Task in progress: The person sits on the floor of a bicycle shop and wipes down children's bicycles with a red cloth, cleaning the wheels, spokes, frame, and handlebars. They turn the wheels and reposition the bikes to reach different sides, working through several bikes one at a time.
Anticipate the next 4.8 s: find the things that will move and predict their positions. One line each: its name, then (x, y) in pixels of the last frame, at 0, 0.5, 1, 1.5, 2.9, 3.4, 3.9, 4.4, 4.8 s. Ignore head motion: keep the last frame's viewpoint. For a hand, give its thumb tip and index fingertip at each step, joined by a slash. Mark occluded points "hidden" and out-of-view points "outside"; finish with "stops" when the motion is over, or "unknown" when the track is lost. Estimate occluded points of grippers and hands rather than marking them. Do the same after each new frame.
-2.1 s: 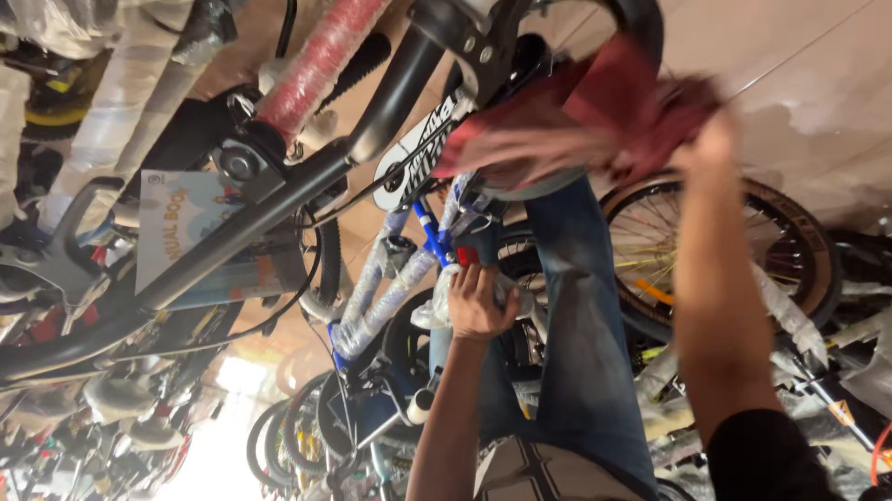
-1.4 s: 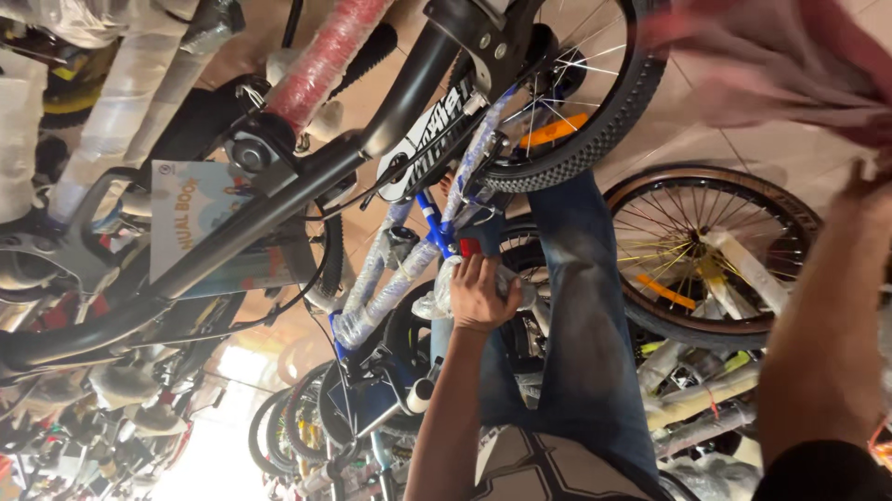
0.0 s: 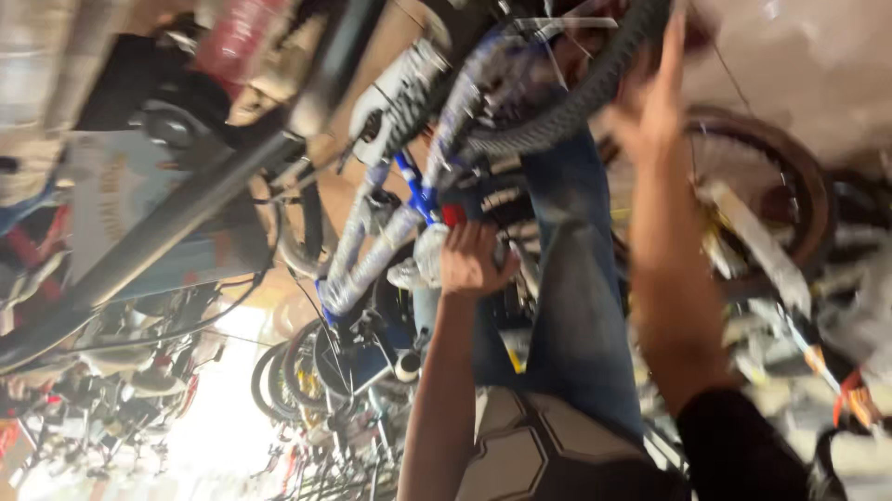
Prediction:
red cloth: (634, 77) (557, 51) (575, 64) (573, 29) outside outside outside (653, 14) outside
left hand: (512, 249)/(492, 229) (511, 247)/(492, 225) (506, 245)/(487, 218) (503, 245)/(486, 219) (509, 198)/(489, 176) (617, 106)/(612, 43) (574, 133)/(566, 86) (572, 141)/(545, 121) (570, 152)/(552, 113)
right hand: (616, 103)/(669, 31) (568, 122)/(548, 120) (534, 127)/(529, 107) (617, 29)/(568, 50) (643, 33)/(678, 6) (727, 26)/outside (612, 62)/(621, 39) (563, 106)/(564, 88) (591, 79)/(595, 70)

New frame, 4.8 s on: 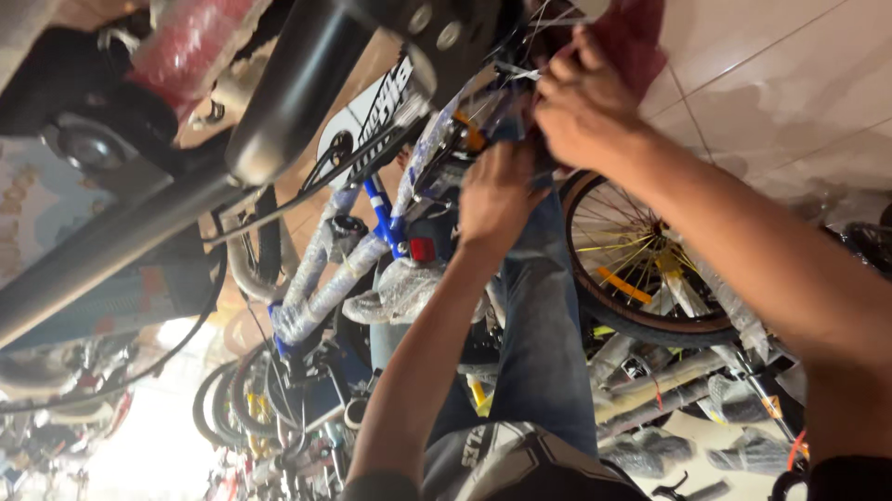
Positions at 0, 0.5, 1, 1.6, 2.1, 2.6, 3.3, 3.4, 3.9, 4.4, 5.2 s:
red cloth: (630, 45) (647, 34) (634, 76) (618, 98) (617, 50) (625, 96) (575, 139) (580, 146) (579, 138) outside outside
left hand: (535, 194)/(518, 156) (539, 197)/(532, 136) (551, 173)/(542, 148) (547, 181)/(543, 133) (490, 184)/(493, 146) (490, 184)/(488, 153) (496, 180)/(506, 152) (522, 185)/(523, 145) (509, 204)/(493, 157) (546, 192)/(512, 148) (567, 167)/(561, 118)
right hand: (557, 124)/(561, 115) (580, 101)/(588, 93) (557, 113)/(561, 108) (579, 99)/(585, 103) (645, 66)/(619, 61) (631, 61)/(610, 57) (590, 91)/(591, 78) (599, 95)/(595, 85) (654, 57)/(637, 52) outside (643, 32)/(610, 28)

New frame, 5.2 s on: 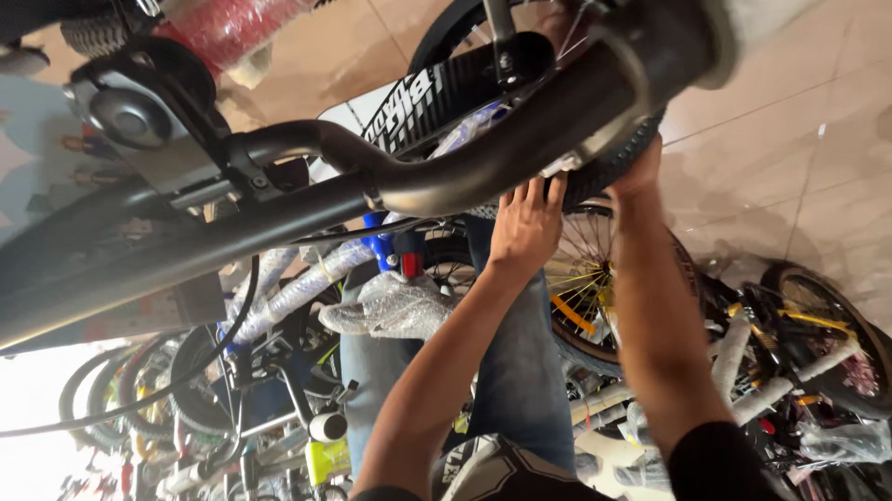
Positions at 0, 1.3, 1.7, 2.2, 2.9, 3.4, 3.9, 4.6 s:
red cloth: (571, 31) (576, 124) (574, 125) (558, 124) (566, 128) (565, 128) (562, 131) (557, 128)
left hand: (554, 210)/(558, 165) (576, 215)/(571, 154) (547, 216)/(546, 164) (511, 224)/(509, 170) (502, 225)/(494, 170) (524, 213)/(528, 167) (534, 223)/(529, 169) (475, 211)/(488, 169)
right hand: (638, 103)/(610, 93) (630, 161)/(590, 135) (629, 176)/(593, 146) (622, 143)/(581, 139) (610, 151)/(586, 141) (603, 162)/(578, 137) (559, 177)/(582, 149) (567, 185)/(565, 160)

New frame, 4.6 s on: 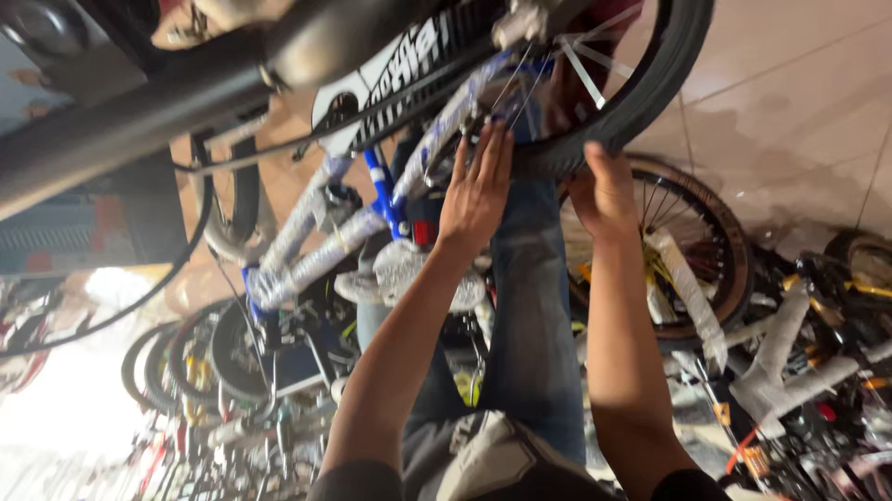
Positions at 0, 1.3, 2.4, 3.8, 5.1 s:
left hand: (494, 174)/(506, 128) (519, 186)/(515, 133) (515, 176)/(524, 131) (490, 175)/(503, 124) (518, 168)/(527, 121)
right hand: (593, 140)/(593, 114) (600, 124)/(605, 114) (602, 124)/(600, 112) (606, 126)/(594, 110) (634, 100)/(625, 92)

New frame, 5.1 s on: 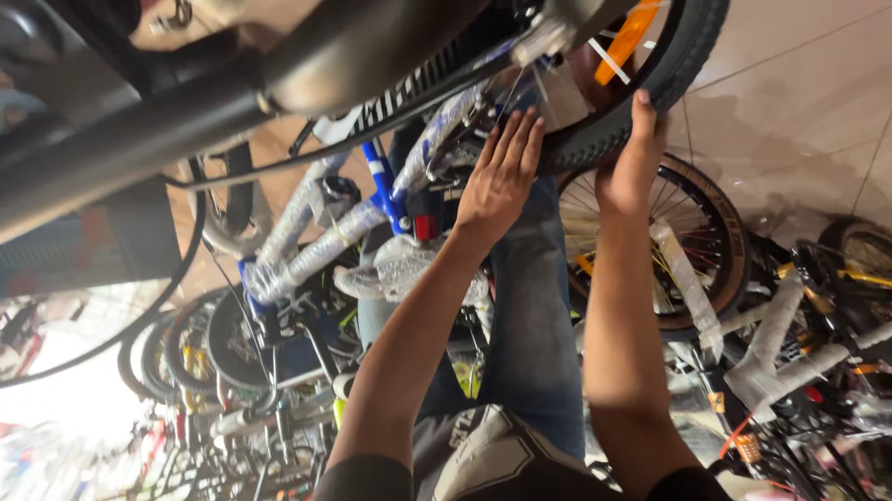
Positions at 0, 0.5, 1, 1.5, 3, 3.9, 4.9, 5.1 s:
red cloth: (592, 77) (596, 80) (601, 80) (608, 93) (604, 70) (603, 63) (601, 77) (605, 69)
left hand: (525, 164)/(535, 117) (511, 165)/(529, 121) (542, 172)/(553, 124) (569, 168)/(573, 114) (518, 175)/(533, 137) (500, 177)/(517, 135) (518, 183)/(535, 143) (510, 185)/(525, 147)
right hand: (646, 97)/(635, 86) (626, 93)/(622, 81) (676, 84)/(647, 68) (616, 119)/(629, 91) (660, 102)/(638, 88) (687, 78)/(634, 74) (678, 84)/(628, 77) (667, 93)/(647, 83)

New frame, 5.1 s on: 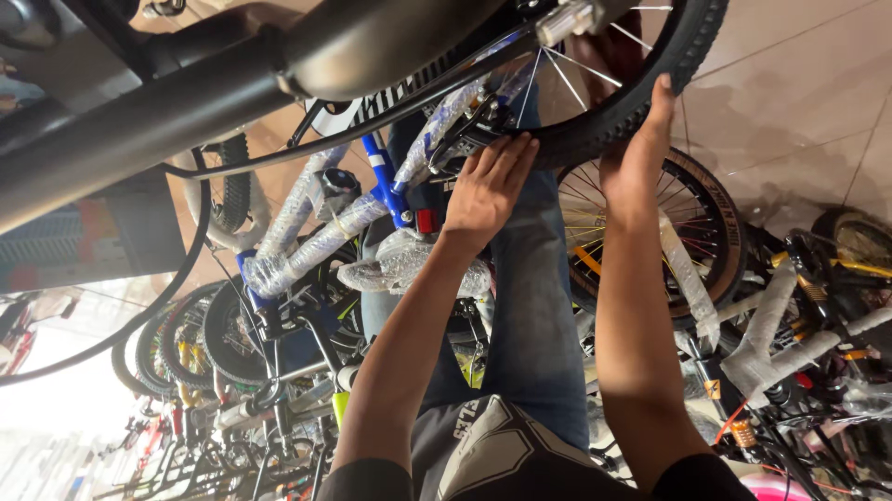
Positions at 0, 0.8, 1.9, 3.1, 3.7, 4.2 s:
red cloth: (610, 58) (634, 86) (622, 62) (615, 77) (515, 159) (522, 158)
blue plastic-wrapped children's bicycle: (390, 195) (389, 194) (404, 200) (406, 182) (402, 184) (382, 179)
left hand: (515, 176)/(530, 137) (487, 190)/(474, 148) (529, 203)/(536, 153) (298, 334)/(290, 322) (339, 348)/(317, 337) (324, 334)/(313, 332)
right hand: (673, 82)/(652, 73) (713, 106)/(647, 100) (729, 81)/(649, 76) (573, 183)/(558, 178) (479, 196)/(500, 177) (458, 186)/(494, 154)

